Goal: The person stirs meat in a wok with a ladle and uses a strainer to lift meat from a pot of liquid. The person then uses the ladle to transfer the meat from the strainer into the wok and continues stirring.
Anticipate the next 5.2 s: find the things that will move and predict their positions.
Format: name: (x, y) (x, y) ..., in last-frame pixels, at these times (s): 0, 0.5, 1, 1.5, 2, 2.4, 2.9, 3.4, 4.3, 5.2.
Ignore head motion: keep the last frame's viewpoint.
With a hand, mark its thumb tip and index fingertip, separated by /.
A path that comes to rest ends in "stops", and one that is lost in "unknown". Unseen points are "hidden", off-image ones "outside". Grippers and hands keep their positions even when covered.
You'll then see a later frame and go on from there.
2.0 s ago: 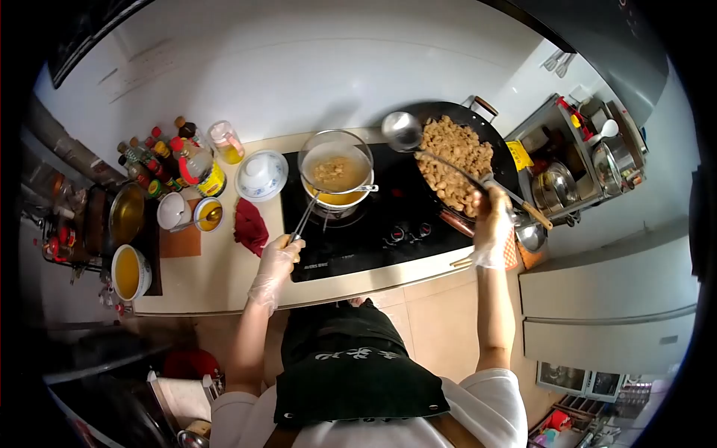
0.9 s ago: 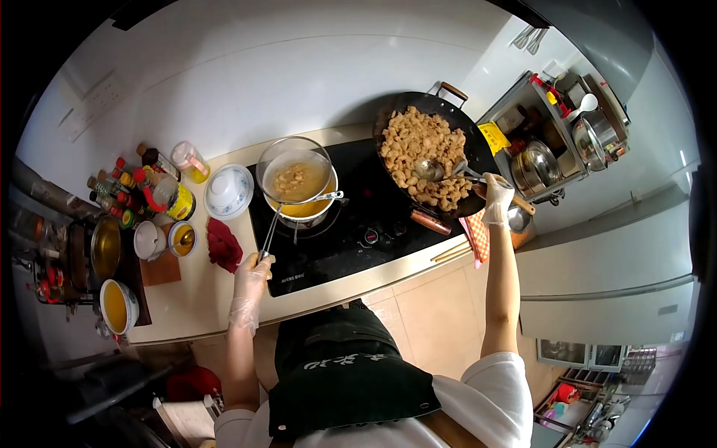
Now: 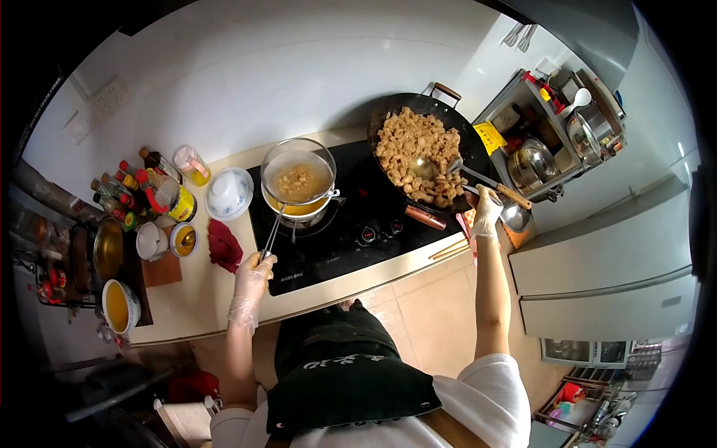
long-handled steel ladle: (423, 168) (426, 163) (407, 156) (305, 166) (283, 167) (295, 171) (325, 144) (424, 169) stops
wire mesh strainer with handle: (298, 174) (294, 176) (292, 180) (290, 182) (283, 183) (283, 179) stops
right hand: (479, 184)/(480, 188) (488, 190)/(485, 192) (482, 180)/(481, 181) (411, 176)/(405, 177) (348, 243)/(345, 233) (354, 264)/(339, 257) (439, 180)/(431, 181) (475, 173)/(473, 175) (479, 168)/(478, 170) (481, 184)/(481, 187)

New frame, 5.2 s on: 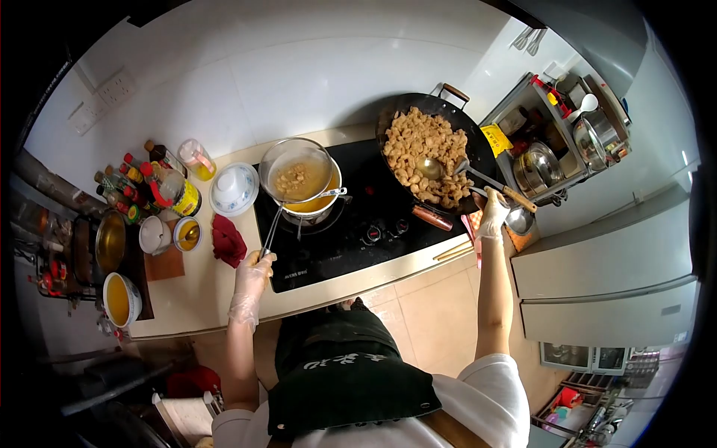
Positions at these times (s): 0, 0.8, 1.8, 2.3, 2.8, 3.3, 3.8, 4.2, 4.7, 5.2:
long-handled steel ladle: (431, 169) (419, 159) (293, 161) (301, 165) (396, 132) (432, 167) (432, 167) (431, 167) (431, 168) (429, 153)
right hand: (488, 186)/(488, 189) (489, 185)/(487, 187) (369, 203)/(369, 205) (363, 262)/(347, 251) (490, 170)/(486, 172) (479, 169)/(477, 172) (489, 170)/(487, 173) (489, 174)/(488, 177) (490, 187)/(489, 190) (500, 180)/(498, 180)

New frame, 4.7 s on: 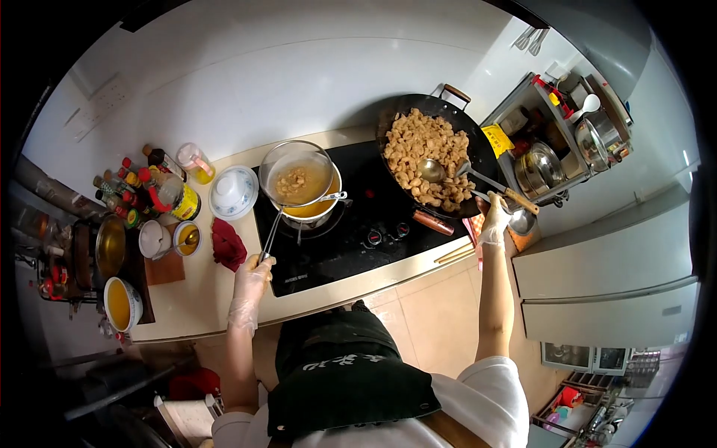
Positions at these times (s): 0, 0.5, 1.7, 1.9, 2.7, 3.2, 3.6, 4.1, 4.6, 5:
long-handled steel ladle: (432, 171) (430, 156) (303, 172) (301, 167) (430, 169) (431, 169) (432, 170) (433, 170) (434, 170) (428, 159)
right hand: (492, 191)/(491, 194) (502, 184)/(500, 184) (362, 269)/(348, 260) (386, 216)/(382, 217) (476, 181)/(475, 184) (487, 179)/(487, 183) (488, 174)/(487, 176) (490, 177)/(489, 181) (494, 193)/(493, 195) (502, 185)/(498, 185)

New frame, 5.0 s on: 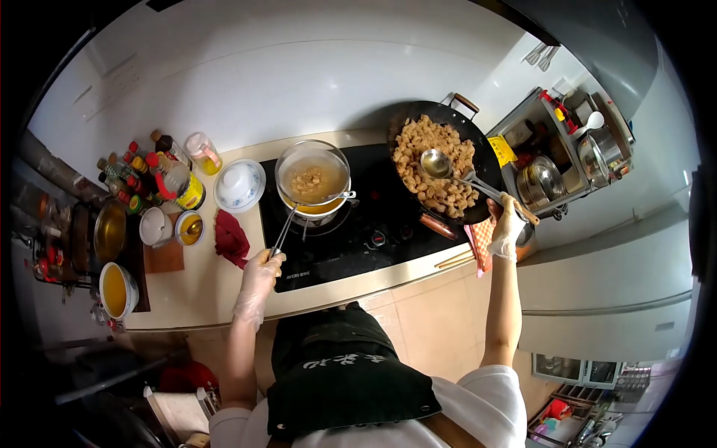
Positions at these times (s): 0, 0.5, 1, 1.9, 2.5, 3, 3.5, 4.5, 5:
long-handled steel ladle: (437, 165) (326, 161) (311, 168) (443, 178) (441, 177) (440, 178) (443, 173) (311, 157) (316, 167)
right hand: (507, 194)/(503, 194) (431, 181)/(426, 182) (367, 264)/(353, 256) (492, 188)/(489, 189) (489, 176)/(486, 177) (494, 189)/(493, 192) (506, 196)/(504, 196) (389, 201)/(388, 205) (370, 260)/(361, 251)

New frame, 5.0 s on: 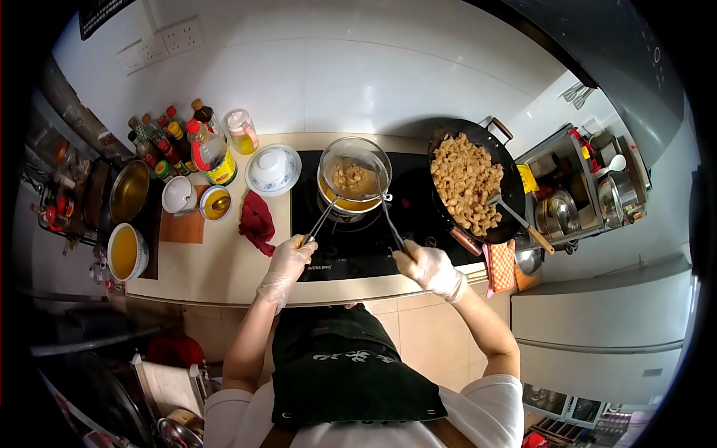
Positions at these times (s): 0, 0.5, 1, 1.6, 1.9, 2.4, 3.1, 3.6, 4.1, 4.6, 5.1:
long-handled steel ladle: (371, 165) (470, 166) (478, 194) (475, 194) (474, 195) (466, 174) (372, 157) (373, 163) (379, 161) (450, 148) (473, 197)
right hand: (407, 261)/(401, 251) (535, 215)/(531, 216) (510, 213)/(507, 214) (516, 220)/(513, 220) (521, 228)/(518, 229) (531, 218)/(526, 218) (435, 216)/(431, 217) (409, 263)/(399, 252) (415, 265)/(405, 252) (526, 208)/(521, 207) (520, 211)/(519, 214)

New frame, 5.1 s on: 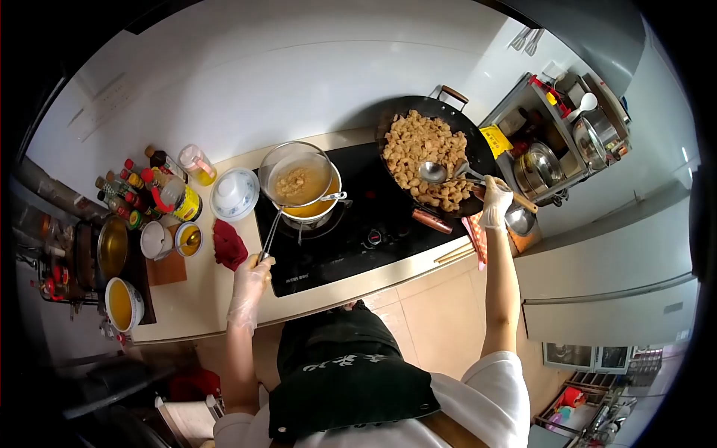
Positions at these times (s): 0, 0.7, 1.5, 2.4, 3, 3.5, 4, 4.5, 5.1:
long-handled steel ladle: (434, 172) (433, 172) (434, 172) (308, 164) (298, 166) (283, 140) (339, 137) (439, 171) (433, 172)
wire mesh strainer with handle: (295, 176) (296, 172) (299, 173) (296, 182) (290, 179) (281, 158) (291, 176) (295, 176) (288, 168)
left hand: (270, 258)/(273, 265) (272, 253)/(276, 257) (273, 256)/(276, 259) (273, 263)/(274, 271) (263, 262)/(265, 266) (246, 250)/(248, 257) (263, 257)/(266, 262) (262, 257)/(268, 262) (259, 252)/(266, 257)
right hand: (487, 176)/(486, 179) (489, 165)/(489, 167) (491, 185)/(494, 189) (410, 172)/(405, 176) (364, 262)/(346, 249) (370, 259)/(349, 245) (456, 178)/(450, 181) (486, 180)/(484, 181) (479, 168)/(477, 173)

